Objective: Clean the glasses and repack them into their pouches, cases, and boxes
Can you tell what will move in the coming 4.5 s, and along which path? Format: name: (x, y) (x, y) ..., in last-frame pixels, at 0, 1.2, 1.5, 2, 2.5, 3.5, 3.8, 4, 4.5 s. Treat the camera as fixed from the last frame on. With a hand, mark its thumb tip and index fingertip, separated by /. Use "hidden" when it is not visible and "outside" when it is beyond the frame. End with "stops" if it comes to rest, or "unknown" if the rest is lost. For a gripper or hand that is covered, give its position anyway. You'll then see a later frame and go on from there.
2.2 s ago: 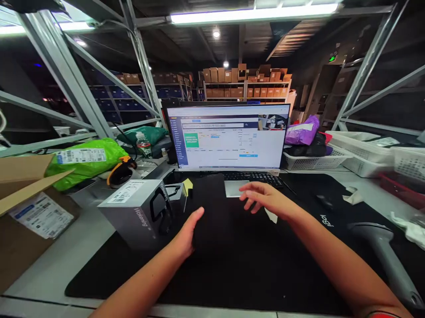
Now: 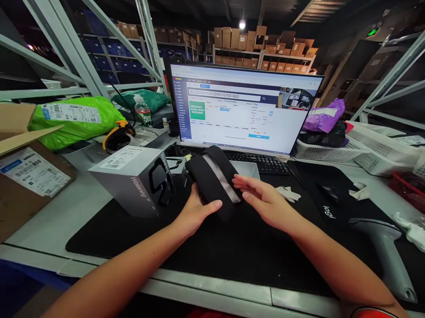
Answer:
black zippered glasses case: (212, 184) (227, 203) (223, 188) (225, 244) (208, 225) stops
gray pouch with blue drawstring: (221, 178) (246, 198) (275, 179) (286, 183) (232, 199) (231, 201) (232, 185) (230, 190) (228, 191)
left hand: (221, 200)/(209, 177) (233, 215)/(222, 190) (216, 196)/(217, 186) (211, 238)/(229, 216) (213, 205)/(218, 182) (220, 224)/(229, 222) (212, 201)/(214, 199) (216, 204)/(222, 200) (223, 208)/(213, 201)
right hand: (241, 197)/(232, 181) (248, 189)/(245, 185) (272, 166)/(269, 162) (284, 163)/(283, 160) (251, 188)/(239, 190) (250, 215)/(239, 224) (255, 189)/(250, 192) (249, 193)/(239, 185) (238, 198)/(233, 195)

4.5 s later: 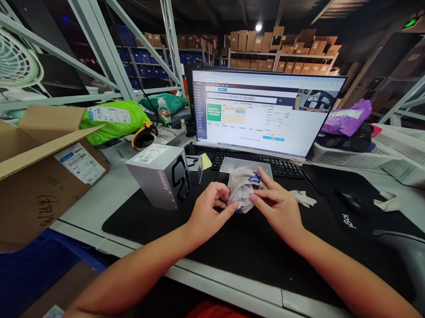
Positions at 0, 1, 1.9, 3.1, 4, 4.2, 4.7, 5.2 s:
gray pouch with blue drawstring: (242, 188) (245, 184) (248, 181) (228, 187) (228, 181) stops
clear safety glasses with gray arms: hidden hidden hidden (289, 156) (271, 170) (268, 173) (270, 182) (235, 137)
small translucent protective sleeve: hidden hidden hidden hidden (292, 154) (284, 155) (312, 176) (299, 162)
left hand: (237, 203)/(228, 196) (231, 193)/(230, 199) (221, 178)/(220, 166) (214, 174)/(209, 157) (277, 172)/(271, 170) (275, 178)/(266, 169) (273, 189)/(272, 168) (222, 138)/(222, 130)
right hand: (252, 196)/(247, 192) (257, 206)/(247, 201) (273, 185)/(271, 178) (328, 155)/(320, 156) (291, 171)/(285, 184) (296, 167)/(284, 174) (281, 181)/(273, 176) (302, 173)/(308, 172)

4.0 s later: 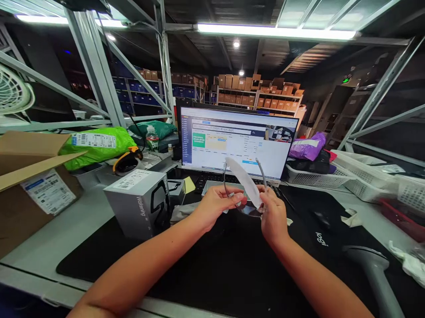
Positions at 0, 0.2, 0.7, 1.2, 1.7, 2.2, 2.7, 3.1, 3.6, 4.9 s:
clear safety glasses with gray arms: (244, 193) (242, 195) (241, 203) (211, 166) (214, 171) (216, 171) (207, 176) (214, 179) (227, 175) (226, 177)
small translucent protective sleeve: (244, 181) (242, 182) (251, 197) (261, 185) (240, 223) stops
light gray cleaning cloth: (290, 222) (290, 222) (290, 222) (290, 222) (290, 222) (275, 217) (278, 205) (205, 177) (219, 172) (221, 172)
left hand: (246, 195)/(244, 193) (244, 200)/(239, 192) (243, 210)/(243, 191) (200, 167)/(200, 160) (207, 170)/(204, 164) (208, 171)/(205, 165) (202, 179)/(207, 163) (209, 185)/(215, 165) (223, 195)/(230, 172) (215, 190)/(224, 173)
right hand: (259, 193)/(256, 205) (266, 189)/(257, 196) (249, 203)/(244, 198) (272, 195)/(277, 193) (249, 224)/(245, 220) (274, 205)/(276, 203) (287, 183)/(290, 186) (224, 209)/(223, 209) (225, 187)/(236, 186) (223, 187)/(244, 196)

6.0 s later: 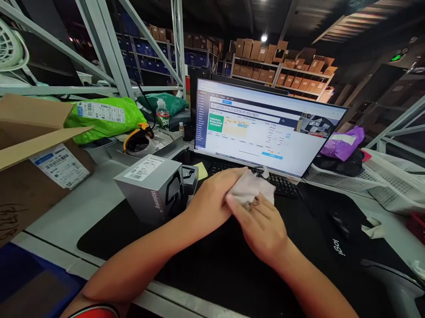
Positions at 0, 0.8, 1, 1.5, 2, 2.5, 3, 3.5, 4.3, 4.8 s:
clear safety glasses with gray arms: (249, 181) (248, 184) (245, 183) (241, 185) (250, 198) (254, 206) (254, 205) (255, 203) (255, 200) (239, 179)
light gray cleaning cloth: (252, 189) (291, 179) (271, 185) (260, 201) (255, 204) (255, 222) (253, 214) (255, 206) (267, 200) (289, 202)
left hand: (234, 193)/(250, 172) (227, 193)/(251, 168) (227, 192)/(249, 164) (225, 195)/(248, 161) (233, 204)/(262, 173) (236, 210)/(269, 180) (239, 210)/(268, 178) (239, 209)/(266, 178) (239, 203)/(259, 172) (220, 180)/(240, 152)
right hand: (246, 212)/(235, 192) (291, 169)/(301, 164) (272, 176)/(277, 174) (274, 194)/(251, 192) (256, 207)/(256, 201) (255, 225)/(259, 218) (266, 219)/(268, 210) (254, 209)/(261, 199) (279, 198)/(269, 191) (300, 208)/(297, 208)

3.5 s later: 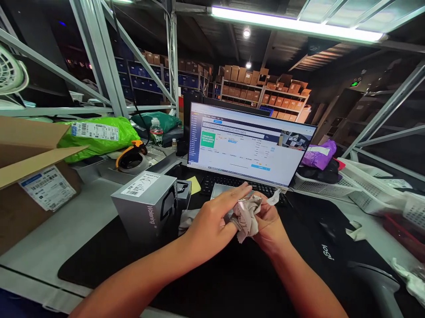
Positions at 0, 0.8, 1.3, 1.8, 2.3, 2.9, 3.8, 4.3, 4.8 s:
clear safety glasses with gray arms: (244, 210) (244, 207) (230, 190) (232, 197) (237, 206) (240, 205) (252, 204) (284, 230) (314, 253)
light gray cleaning cloth: (247, 216) (257, 209) (277, 210) (292, 211) (277, 222) stops
left hand: (231, 217)/(253, 187) (230, 212)/(247, 182) (213, 191)/(230, 166) (216, 200)/(238, 180) (222, 199)/(235, 184) (226, 200)/(232, 183) (237, 208)/(238, 189) unknown
right hand: (243, 215)/(249, 206) (262, 203)/(256, 198) (283, 212)/(280, 213) (299, 205)/(302, 207) (257, 207)/(251, 206) (265, 205)/(259, 204) (278, 197)/(275, 193) outside unknown

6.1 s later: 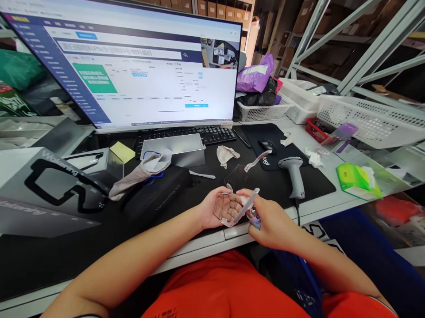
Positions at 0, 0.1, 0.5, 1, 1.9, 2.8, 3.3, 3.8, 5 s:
clear safety glasses with gray arms: (238, 190) (237, 190) (238, 191) (216, 183) (216, 179) (234, 171) (202, 185) (193, 176) (189, 164)
small spray bottle with blue label: (253, 216) (255, 221) (258, 230) (361, 169) (341, 163) (341, 163) (341, 163) (341, 163) hidden
white tissue: (367, 174) (367, 174) (367, 174) (377, 171) (391, 168) (323, 154) (201, 130) (171, 152) (171, 140)
left hand: (231, 192)/(243, 204) (231, 191)/(242, 203) (231, 191)/(243, 201) (224, 184)/(235, 185) (220, 180)/(230, 180) (220, 168)/(233, 169) (194, 158)/(205, 172) (185, 161)/(196, 173) (182, 157)/(189, 170)
right hand: (255, 224)/(237, 195) (258, 232)/(238, 202) (260, 242)/(238, 212) (355, 161)/(391, 150) (406, 160)/(410, 161) unknown

